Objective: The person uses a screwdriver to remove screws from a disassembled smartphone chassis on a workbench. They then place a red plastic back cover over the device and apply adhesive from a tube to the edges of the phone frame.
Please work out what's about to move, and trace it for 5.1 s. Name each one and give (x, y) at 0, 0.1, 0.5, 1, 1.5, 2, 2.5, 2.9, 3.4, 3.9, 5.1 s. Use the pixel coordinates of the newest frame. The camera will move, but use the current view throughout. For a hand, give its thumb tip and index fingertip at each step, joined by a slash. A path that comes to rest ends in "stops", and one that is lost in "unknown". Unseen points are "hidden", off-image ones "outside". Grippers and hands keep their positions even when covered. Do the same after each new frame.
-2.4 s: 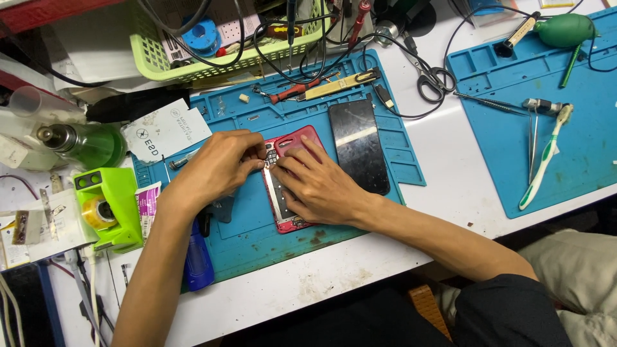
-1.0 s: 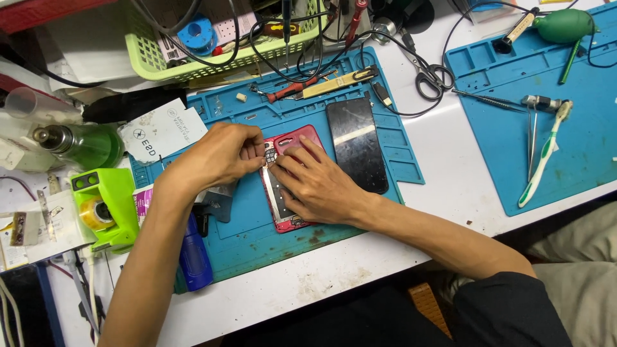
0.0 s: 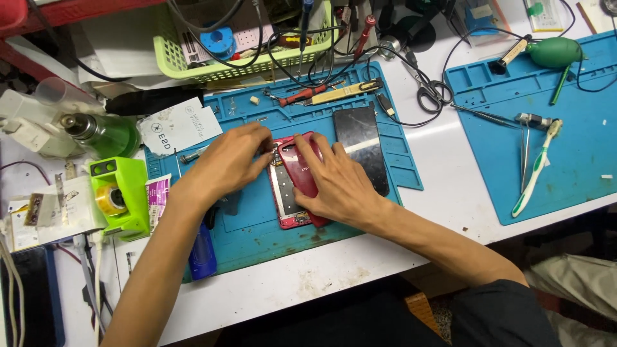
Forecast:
red phone back cover with grey inside: (308, 177) (309, 179) (300, 184) (283, 180) (271, 191) (255, 203) (250, 204) (246, 199) stops
left hand: (271, 156)/(270, 147) (263, 155)/(267, 149) (245, 170)/(250, 165) (240, 182)/(245, 176) (255, 185)/(252, 159) (251, 172)/(250, 165) (231, 186)/(223, 158) (212, 172)/(215, 157) (195, 188)/(185, 162) (195, 223)/(176, 208) (163, 253)/(154, 263)
right hand: (298, 192)/(297, 137) (300, 190)/(297, 138) (287, 195)/(291, 139) (284, 178)/(281, 133) (280, 190)/(277, 132) (255, 209)/(237, 153) (283, 205)/(276, 187) (280, 236)/(271, 217) (277, 233)/(273, 227) (275, 234)/(275, 234) (277, 237)/(271, 232)

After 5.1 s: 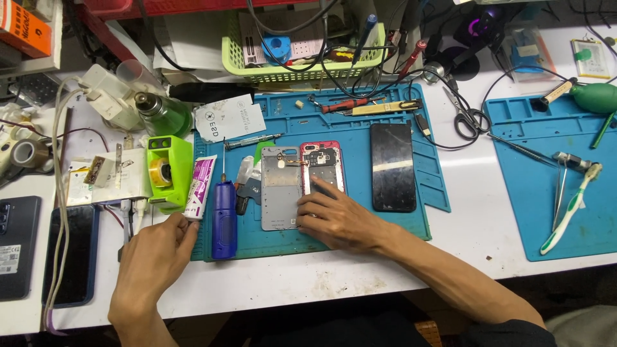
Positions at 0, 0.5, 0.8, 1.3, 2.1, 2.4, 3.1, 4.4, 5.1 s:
white and purple adhesive tube: (200, 188) (279, 234) (306, 242) (309, 220) (307, 216) (310, 204) (292, 224) (237, 137) (237, 135)
small black tube cap: (188, 223) (233, 241) (267, 234) (270, 221) (257, 221) (187, 212) (198, 220) hidden hidden
left hand: (195, 226)/(185, 235) (234, 248)/(232, 239) (264, 235)/(262, 234) (268, 224)/(264, 227) (262, 227)/(262, 221) (194, 217)/(189, 210) (279, 212)/(293, 193) (248, 150)/(236, 151) (250, 147)/(238, 150)
right hand: (302, 230)/(297, 223) (319, 233)/(292, 204) (314, 265)/(310, 256) (313, 237)/(315, 219) (314, 232)/(315, 213) (312, 223)/(318, 201) (302, 247)/(295, 227) (303, 244)/(284, 224) (302, 242)/(286, 224)

